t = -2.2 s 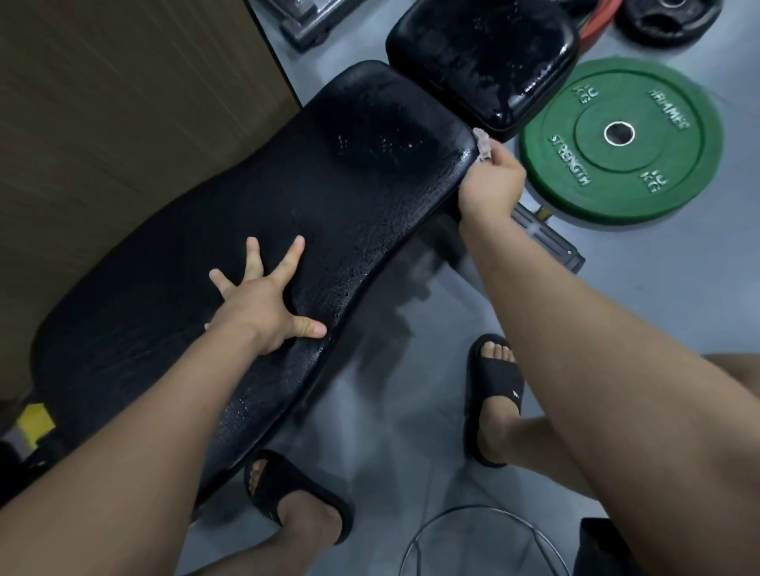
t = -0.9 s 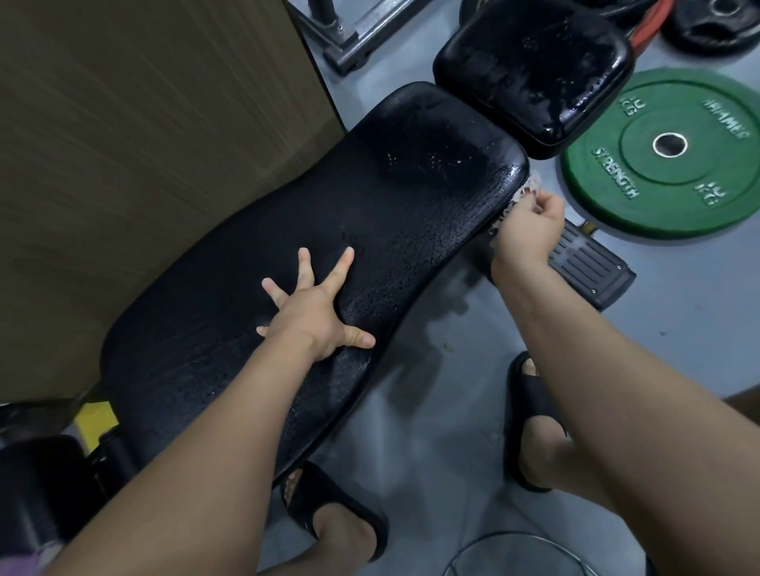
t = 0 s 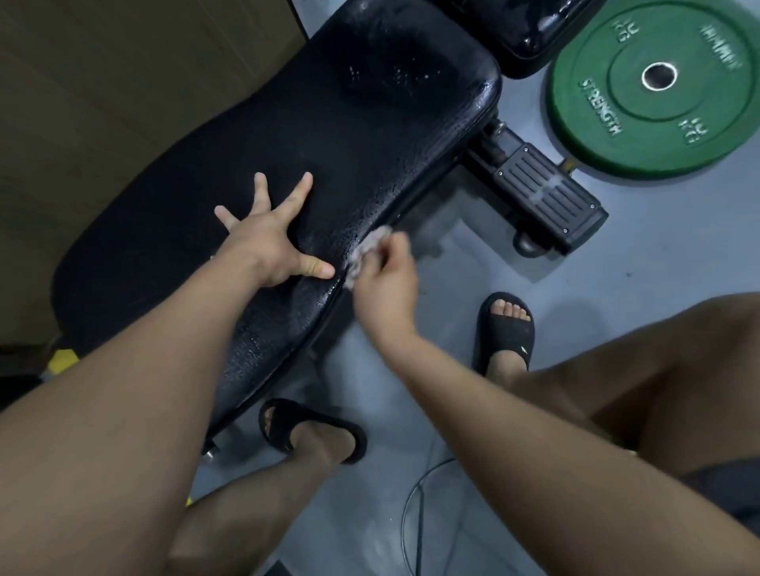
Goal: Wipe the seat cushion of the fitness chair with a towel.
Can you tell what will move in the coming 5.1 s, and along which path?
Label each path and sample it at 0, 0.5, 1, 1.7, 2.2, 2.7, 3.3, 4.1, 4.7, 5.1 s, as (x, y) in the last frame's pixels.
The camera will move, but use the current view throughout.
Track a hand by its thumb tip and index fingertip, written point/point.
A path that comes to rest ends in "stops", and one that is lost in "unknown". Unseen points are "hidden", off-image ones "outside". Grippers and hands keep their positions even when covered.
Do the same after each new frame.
off-white ragged cloth: (366, 252) (335, 310) (316, 346) (373, 160) (381, 157) (333, 157) (331, 53) (309, 33) (295, 58) (294, 51)
left hand: (331, 276)/(309, 177) (259, 310)/(223, 245) (224, 371)/(217, 331) (266, 206)/(261, 192) (301, 193)/(279, 167) stops
right hand: (374, 250)/(367, 252) (339, 306)/(337, 306) (324, 344)/(325, 340) (389, 164)/(389, 152) (410, 167)/(393, 165) (359, 167)/(332, 153) (349, 65)/(334, 57) (334, 55)/(318, 43) (325, 72)/(298, 61) (318, 62)/(290, 51)

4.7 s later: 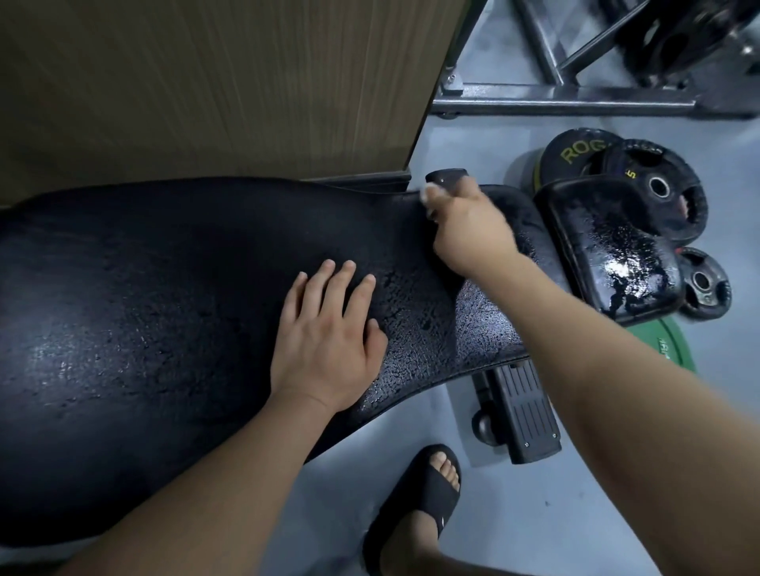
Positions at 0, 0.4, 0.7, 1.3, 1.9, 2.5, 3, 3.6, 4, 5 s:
off-white ragged cloth: (430, 196) (433, 190) (405, 200) (444, 185) (438, 275) (471, 306) (546, 296) (496, 298) (480, 288) (527, 242)
right hand: (448, 225)/(429, 197) (447, 213)/(427, 185) (418, 218)/(399, 194) (470, 197)/(445, 186) (443, 281)/(446, 273) (484, 330)/(471, 297) (554, 297)/(544, 282) (492, 311)/(500, 299) (485, 318)/(477, 289) (528, 275)/(529, 245)

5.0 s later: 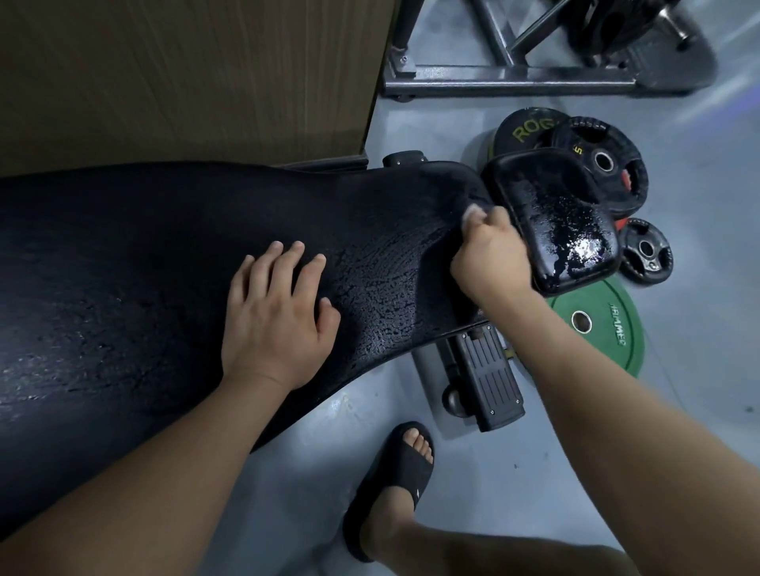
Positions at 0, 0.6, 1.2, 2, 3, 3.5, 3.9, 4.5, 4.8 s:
off-white ragged cloth: (473, 215) (446, 213) (432, 200) (411, 186) (415, 163) (418, 206) (329, 193) (450, 178) (467, 207)
right hand: (475, 246)/(475, 218) (463, 244)/(450, 202) (445, 233)/(435, 208) (428, 214)/(412, 184) (426, 176)/(413, 157) (416, 196)/(415, 181) (346, 213)/(338, 207) (467, 198)/(456, 177) (484, 225)/(472, 198)

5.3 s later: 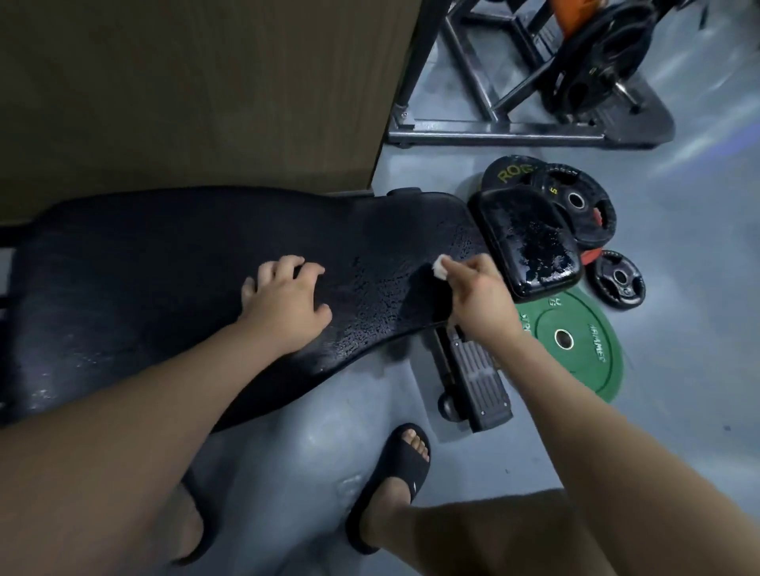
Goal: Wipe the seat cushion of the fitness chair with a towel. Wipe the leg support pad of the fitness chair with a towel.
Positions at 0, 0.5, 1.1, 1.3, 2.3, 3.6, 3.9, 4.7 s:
off-white ragged cloth: (441, 267) (372, 261) (338, 290) (376, 298) (135, 497) outside outside outside
left hand: (327, 301)/(321, 265) (263, 372)/(261, 284) (259, 374)/(257, 287) (261, 372)/(259, 284) (54, 523)/(65, 510) outside outside outside
right hand: (457, 279)/(445, 260) (396, 271)/(374, 262) (365, 305)/(341, 289) (403, 310)/(380, 293) (131, 496)/(105, 472) outside outside outside

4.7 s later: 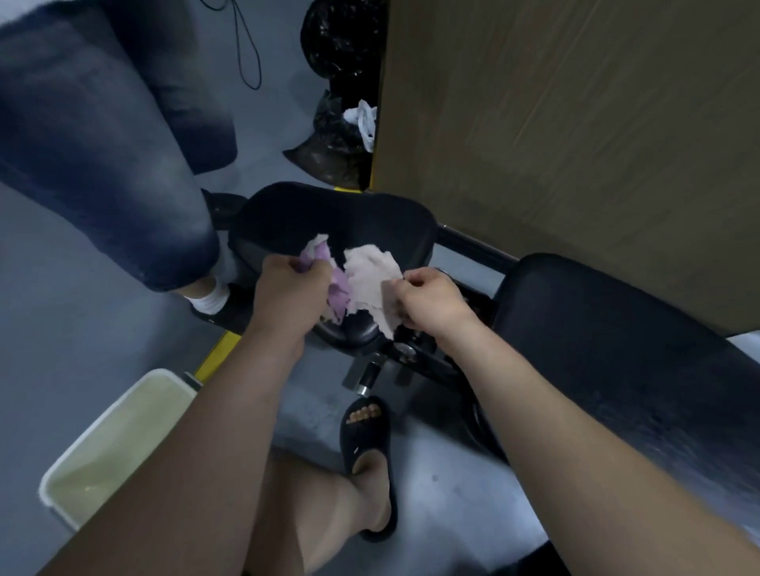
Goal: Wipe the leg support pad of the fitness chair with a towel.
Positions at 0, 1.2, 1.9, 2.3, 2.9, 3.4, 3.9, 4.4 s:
purple cloth: (327, 277) outside outside outside outside (594, 449) (548, 340) (530, 345)
left hand: (320, 246)/(313, 270) outside (734, 518)/(707, 501) (636, 432)/(624, 425) (609, 468)/(623, 479) (494, 385)/(486, 395) (474, 400)/(472, 378) (437, 376)/(440, 374)
right hand: (391, 274)/(394, 277) outside (747, 538)/outside (688, 517)/(688, 472) (627, 486)/(635, 453) (540, 436)/(539, 416) (522, 334)/(517, 310) (498, 342)/(495, 323)

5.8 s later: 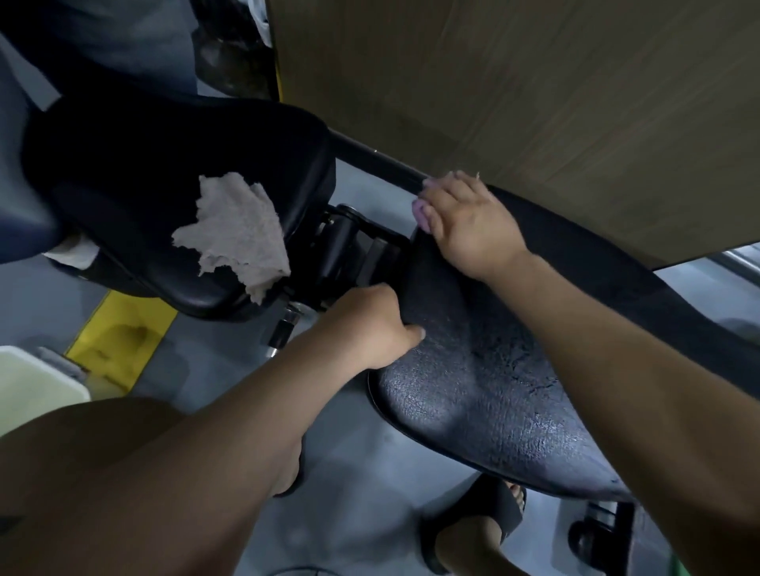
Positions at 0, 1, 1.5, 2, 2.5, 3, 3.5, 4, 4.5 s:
purple cloth: (424, 210) (483, 188) (487, 190) (444, 191) (444, 190) (505, 193) (494, 182) (529, 234) (483, 279)
left hand: (426, 325)/(391, 311) (427, 328)/(404, 326) (428, 315)/(407, 312) (425, 314)/(401, 314) (422, 314)/(396, 311) (423, 311)/(395, 306) (425, 312)/(399, 309) (424, 314)/(398, 316) (420, 317)/(391, 311)
right hand: (436, 201)/(432, 198) (489, 174)/(487, 191) (495, 179)/(490, 205) (450, 181)/(441, 201) (454, 183)/(449, 191) (515, 184)/(510, 202) (502, 178)/(506, 193) (522, 250)/(527, 222) (478, 313)/(477, 265)

